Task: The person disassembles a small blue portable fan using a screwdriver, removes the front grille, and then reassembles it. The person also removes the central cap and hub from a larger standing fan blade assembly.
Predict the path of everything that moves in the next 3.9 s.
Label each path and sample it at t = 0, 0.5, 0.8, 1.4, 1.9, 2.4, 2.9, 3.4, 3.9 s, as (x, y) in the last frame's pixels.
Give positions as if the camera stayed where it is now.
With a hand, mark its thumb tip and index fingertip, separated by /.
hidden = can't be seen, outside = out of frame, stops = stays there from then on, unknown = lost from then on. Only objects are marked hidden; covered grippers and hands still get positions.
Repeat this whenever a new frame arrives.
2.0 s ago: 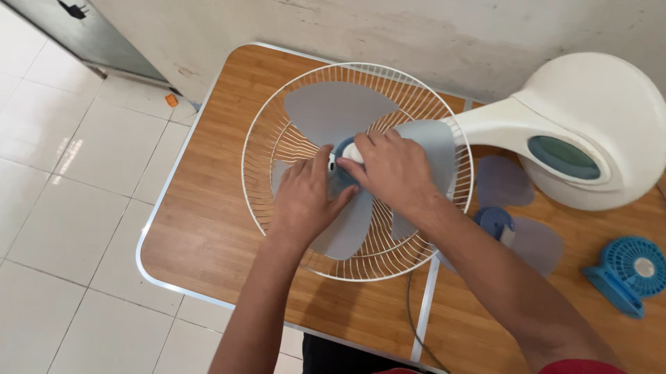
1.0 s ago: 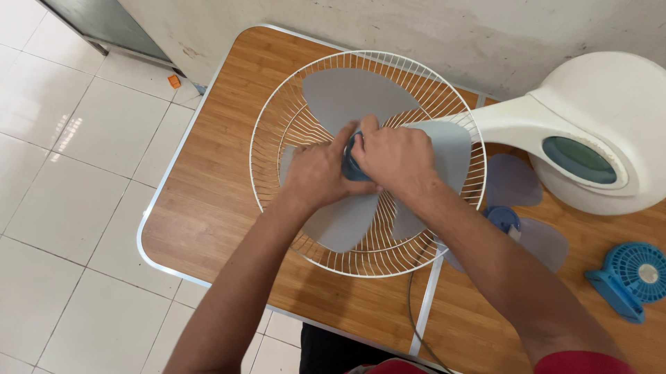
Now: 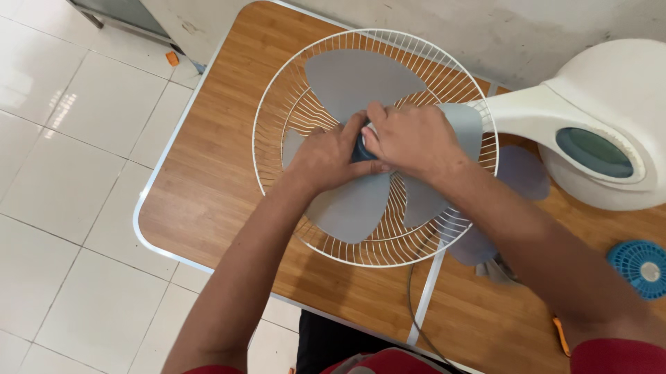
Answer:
right hand: (365, 135)/(382, 125) (369, 134)/(380, 129) (375, 151)/(379, 129) (366, 140)/(370, 123) (383, 151)/(362, 128) (368, 134)/(399, 118) (370, 138)/(402, 129) (365, 132)/(400, 129) (367, 138)/(377, 125)

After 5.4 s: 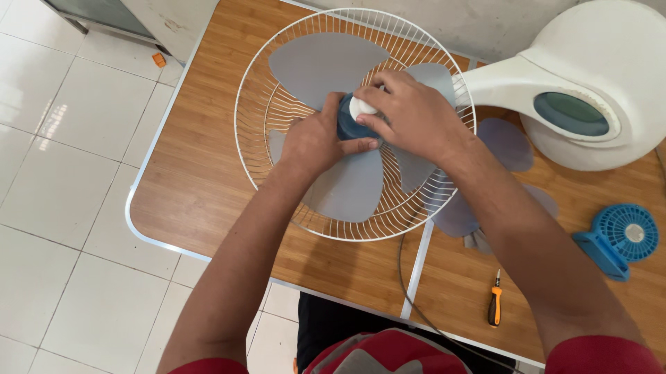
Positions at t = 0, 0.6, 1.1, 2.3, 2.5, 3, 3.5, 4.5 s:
white round blade cap: (363, 108) (455, 106) (525, 173) (577, 280) (584, 296) (584, 296) hidden hidden
large translucent fan blade with light blue hub: (355, 118) (352, 103) (307, 74) (307, 74) (307, 74) (307, 74) (365, 111) (368, 131)
left hand: (378, 148)/(340, 99) (376, 156)/(337, 110) (465, 231)/(476, 216) (505, 268)/(510, 254) (503, 290)/(514, 277) (393, 186)/(379, 156) (410, 176)/(353, 135) (379, 141)/(343, 120)
right hand: (360, 121)/(358, 97) (443, 120)/(454, 91) (513, 182)/(538, 164) (560, 262)/(588, 252) (549, 249)/(572, 238) (447, 187)/(455, 145) (407, 162)/(396, 93) (403, 156)/(394, 99)

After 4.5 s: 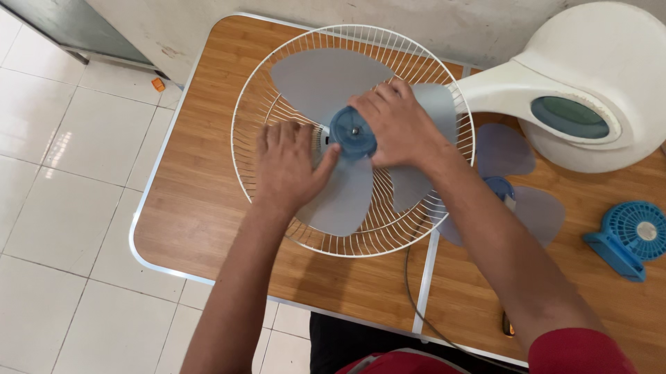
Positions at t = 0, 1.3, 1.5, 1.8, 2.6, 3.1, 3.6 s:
large translucent fan blade with light blue hub: (354, 132) (356, 129) (352, 118) (355, 122) (360, 128) (357, 127) (353, 119)
white standing fan with wire guard: (478, 92) (471, 85) (468, 83) (469, 83) (471, 89) stops
left hand: (338, 144)/(305, 126) (268, 149)/(242, 127) (271, 145)/(241, 129) (262, 164)/(226, 126) (244, 135)/(232, 125) stops
right hand: (368, 156)/(352, 101) (344, 121)/(337, 108) (325, 144)/(351, 92) (355, 142)/(328, 117) (351, 127)/(332, 127) (357, 136)/(337, 133) (337, 141)/(334, 102)

